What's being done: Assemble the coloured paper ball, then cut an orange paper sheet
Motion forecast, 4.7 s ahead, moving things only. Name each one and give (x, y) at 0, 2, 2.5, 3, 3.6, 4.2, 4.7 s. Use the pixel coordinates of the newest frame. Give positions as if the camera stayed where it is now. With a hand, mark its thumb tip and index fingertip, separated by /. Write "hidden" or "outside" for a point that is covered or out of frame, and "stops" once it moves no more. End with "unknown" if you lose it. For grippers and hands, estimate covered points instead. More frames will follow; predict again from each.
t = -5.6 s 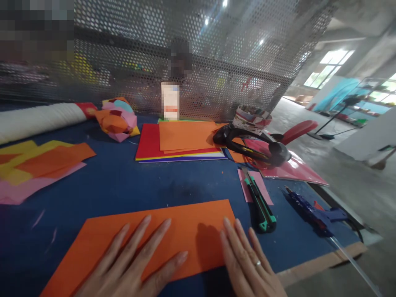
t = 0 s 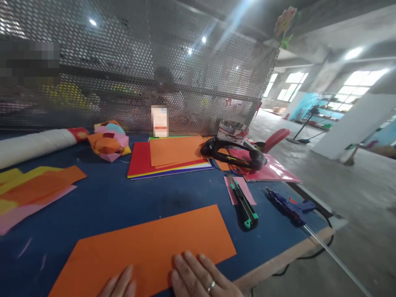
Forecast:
folded orange paper sheet: (147, 252) hidden (154, 255) (154, 255) (171, 244) (174, 248) (166, 253)
black and green utility knife: (243, 203) (243, 203) (242, 201) (245, 201) (264, 233) (267, 259) (269, 285)

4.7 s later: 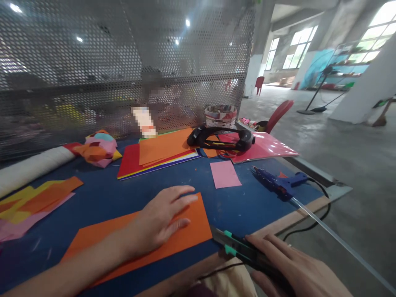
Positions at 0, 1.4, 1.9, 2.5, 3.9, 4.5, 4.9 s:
folded orange paper sheet: (139, 237) (130, 242) (129, 243) (127, 249) (124, 249) stops
black and green utility knife: (255, 258) (274, 268) (274, 280) (262, 266) (247, 273) (243, 279) (238, 279)
left hand: (188, 217)/(197, 201) (191, 246)/(211, 227) (190, 245)/(211, 227) (190, 247)/(210, 228) stops
right hand: (257, 264)/(245, 241) (244, 264)/(257, 284) (239, 274)/outside (230, 282)/outside outside outside outside

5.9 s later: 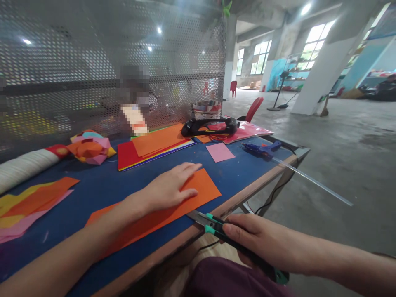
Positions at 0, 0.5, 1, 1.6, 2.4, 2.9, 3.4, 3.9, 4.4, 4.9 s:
folded orange paper sheet: (155, 211) (155, 211) (148, 220) (176, 208) (176, 209) (176, 209) (176, 209) hidden hidden hidden
black and green utility knife: (235, 241) (237, 241) (238, 240) (258, 213) (258, 219) (254, 222) (249, 230) (247, 233) (241, 237) (239, 242)
left hand: (198, 192)/(202, 168) (193, 192)/(185, 179) (193, 185)/(188, 180) (206, 171)/(205, 159) (207, 196)/(219, 186) unknown
right hand: (219, 224)/(231, 247) (223, 225)/(235, 246) (224, 223)/(232, 243) (242, 201)/(249, 217) (242, 208)/(253, 223) (239, 212)/(254, 228) (234, 217)/(249, 234) (231, 221)/(246, 238) (226, 222)/(241, 240) (221, 225)/(237, 245)

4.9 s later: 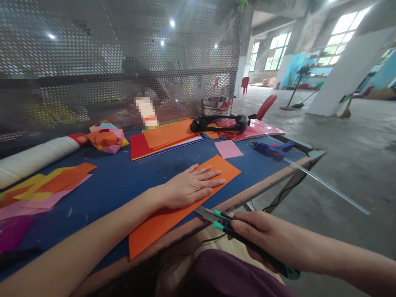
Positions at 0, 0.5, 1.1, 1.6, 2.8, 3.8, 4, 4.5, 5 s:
folded orange paper sheet: hidden (184, 197) (184, 199) (185, 195) (192, 187) stops
black and green utility knife: (243, 237) (235, 235) (237, 235) (236, 234) (243, 221) (243, 225) (244, 223) stops
right hand: (227, 219)/(241, 239) (221, 220)/(233, 240) (221, 217)/(231, 237) (221, 216)/(227, 235) (227, 206)/(229, 223) (227, 212)/(227, 223) (228, 209)/(229, 222) (229, 208)/(231, 218) (227, 210)/(229, 221)

